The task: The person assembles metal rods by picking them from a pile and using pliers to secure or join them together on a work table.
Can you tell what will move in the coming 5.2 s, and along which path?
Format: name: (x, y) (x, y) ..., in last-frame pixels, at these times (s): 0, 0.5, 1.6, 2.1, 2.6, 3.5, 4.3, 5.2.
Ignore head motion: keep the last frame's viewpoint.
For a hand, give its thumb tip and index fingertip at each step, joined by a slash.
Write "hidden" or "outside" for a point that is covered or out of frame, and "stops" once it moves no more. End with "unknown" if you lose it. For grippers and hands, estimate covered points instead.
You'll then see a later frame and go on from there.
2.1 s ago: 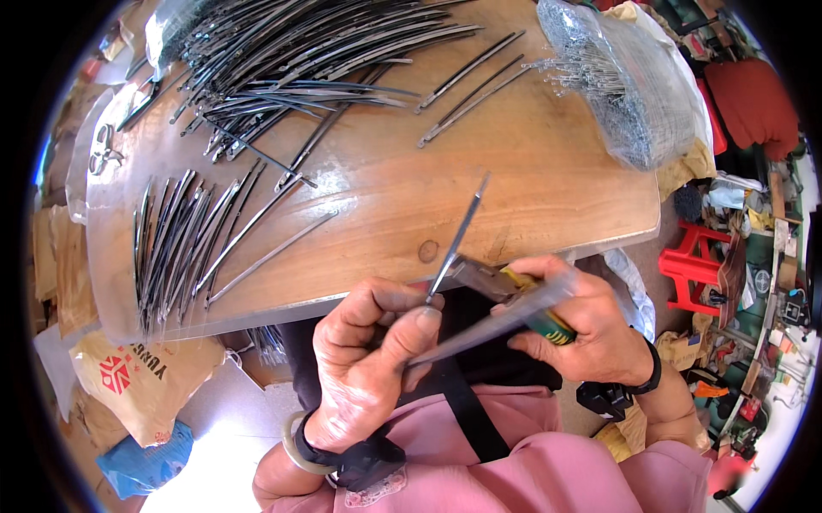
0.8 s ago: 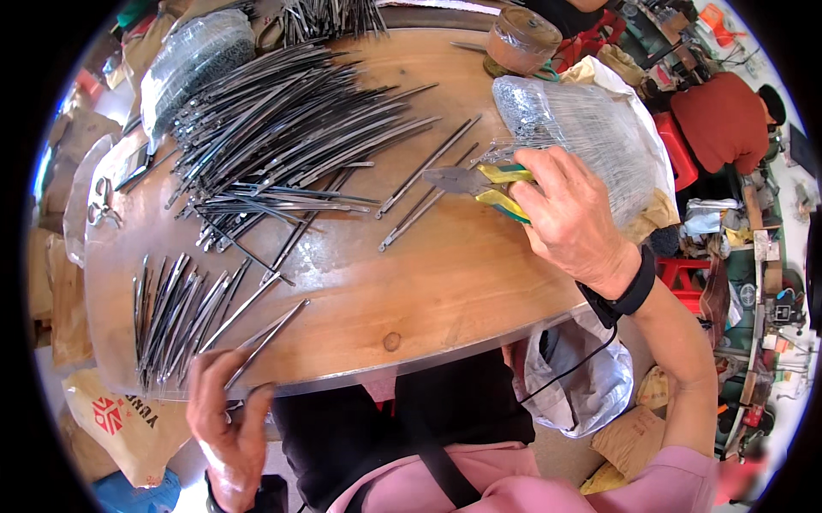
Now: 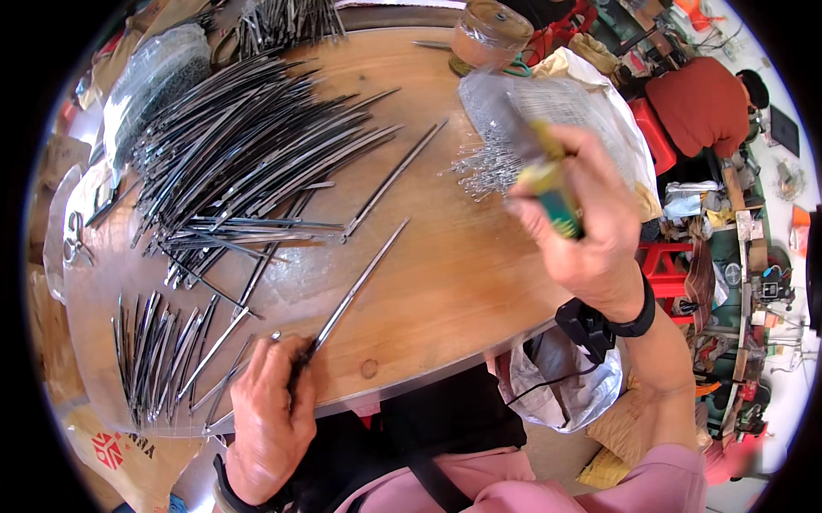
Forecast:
yellow and green pliers: (537, 154) (416, 116) (548, 310) (533, 313) (521, 315) (407, 383) (407, 382) (417, 390)
hinged dark metal rod: (349, 298) (344, 334) (336, 426) (346, 438) (345, 432) (359, 439) (350, 455) (353, 457)
thin silver wire: hidden hidden (482, 470) (430, 409) (416, 406) (402, 427) (401, 433) (361, 487)
left hand: (301, 370)/(305, 346) (330, 385)/(326, 357) (343, 439)/(334, 417) (366, 444)/(360, 427) (368, 437)/(365, 426) (385, 461)/(385, 456) (363, 480)/(368, 439) (381, 450)/(397, 443)
right hand: (514, 199)/(519, 175) (482, 148)/(472, 123) (547, 364)/(527, 356) (510, 374)/(504, 358) (486, 375)/(489, 363) (445, 407)/(436, 385) (444, 408)/(427, 391) (424, 433)/(422, 418)

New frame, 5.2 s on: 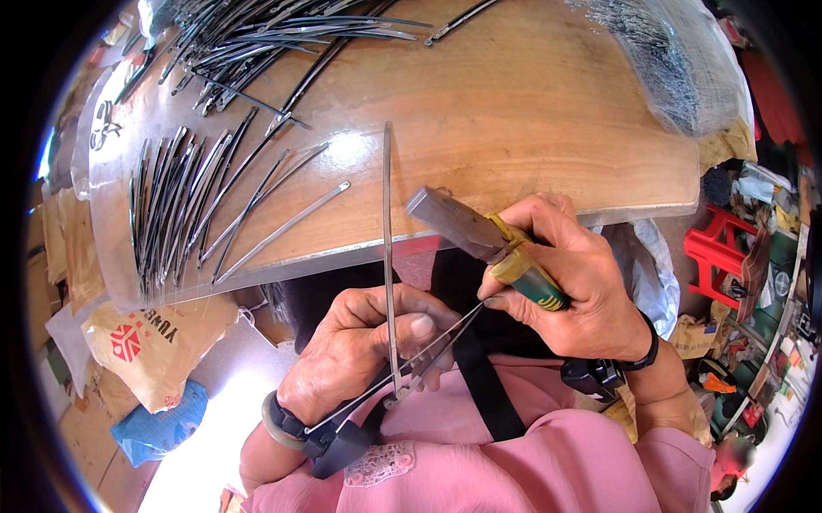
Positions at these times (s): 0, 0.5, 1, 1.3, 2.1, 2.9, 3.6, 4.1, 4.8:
yellow and green pliers: (495, 244) (521, 230) (438, 311) (453, 273) (559, 307) (535, 303) (431, 299) (405, 260) (493, 207)
hinged dark metal rod: (392, 327) (412, 328) (418, 300) (408, 326) (466, 319) (448, 312) (354, 297) (323, 329) hidden
thin silver wire: (392, 374) (419, 396) hidden hidden hidden hidden hidden hidden hidden
small bunch of wired metal rods: (176, 203) (176, 203) (176, 203) (176, 203) (176, 203) (176, 203) (176, 203) (176, 203) (157, 198)
left hand: (430, 324)/(451, 319) (433, 331)/(450, 326) (441, 336)/(446, 337) (441, 326)/(452, 335) (447, 320)/(451, 308) (438, 310)/(426, 313) (348, 300)/(339, 303) (254, 294)/(250, 297) (186, 226)/(176, 206)
right hand: (491, 308)/(496, 284) (499, 318)/(506, 294) (506, 315)/(486, 298) (513, 286)/(509, 263) (545, 334)/(546, 315) (526, 346)/(517, 314) (461, 345)/(463, 308) (427, 320)/(431, 268) (479, 267)/(482, 216)

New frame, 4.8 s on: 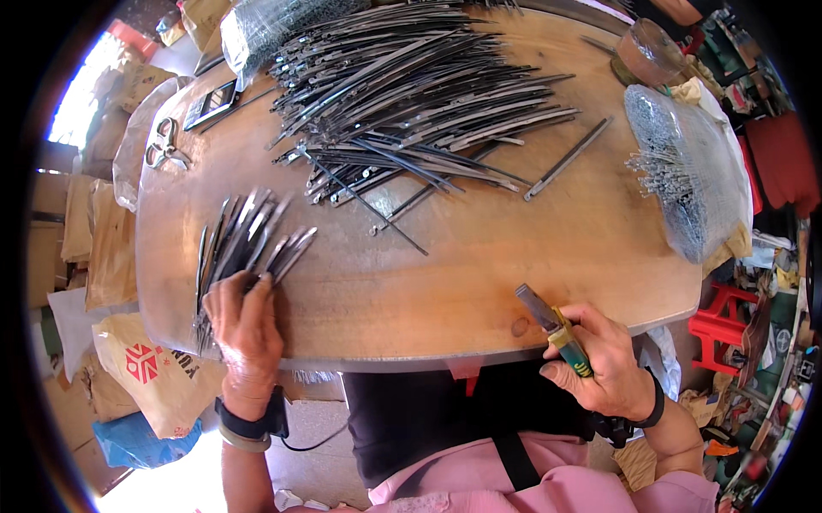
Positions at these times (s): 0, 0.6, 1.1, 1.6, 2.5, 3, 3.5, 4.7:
yellow and green pliers: (556, 331) (686, 188) (649, 134) (750, 303) (709, 289) (581, 334) (527, 344) (546, 372)
hinged dark metal rod: (421, 196) (433, 199) (446, 246) (473, 348) (461, 385) (484, 393) (474, 394) (520, 368)
thin silver wire: hidden hidden hidden (686, 226) (566, 368) (535, 376) (489, 404) hidden
left hand: (274, 295)/(269, 275) (392, 244)/(383, 238) (392, 318)/(400, 303) (431, 397)/(442, 377) (478, 402)/(472, 387) (494, 414)/(492, 409) (460, 397)/(476, 379) (500, 377)/(502, 377)
right hand: (542, 372)/(548, 336) (678, 225)/(683, 203) (672, 167)/(674, 140) (756, 295)/(756, 284) (654, 340)/(656, 319) (594, 358)/(598, 338) (575, 369)/(568, 346) (560, 412)/(565, 382)

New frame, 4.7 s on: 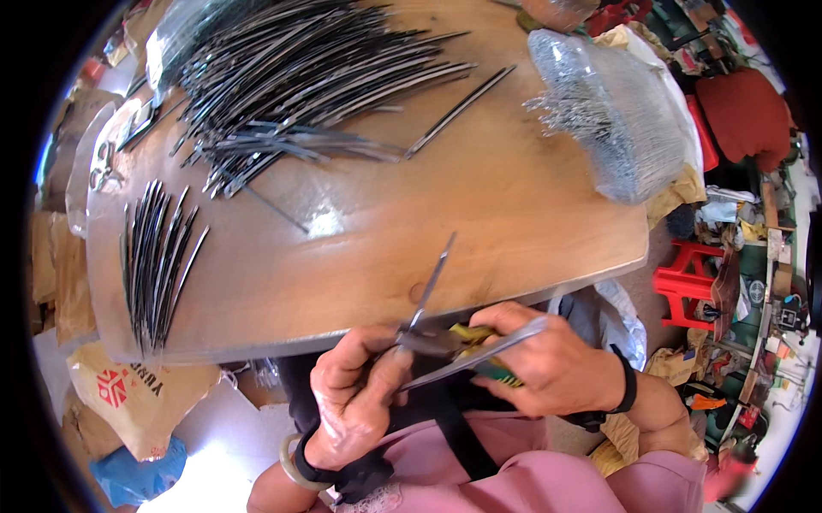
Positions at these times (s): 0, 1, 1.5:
yellow and green pliers: (462, 344) (535, 94) (650, 131)
hinged dark metal rod: (414, 340) (222, 257) (197, 260)
left hand: (398, 352)/(401, 352) (186, 285)/(189, 278) (189, 280)/(199, 270)
right hand: (488, 387)/(485, 352) (583, 126)/(582, 104) (666, 169)/(676, 150)

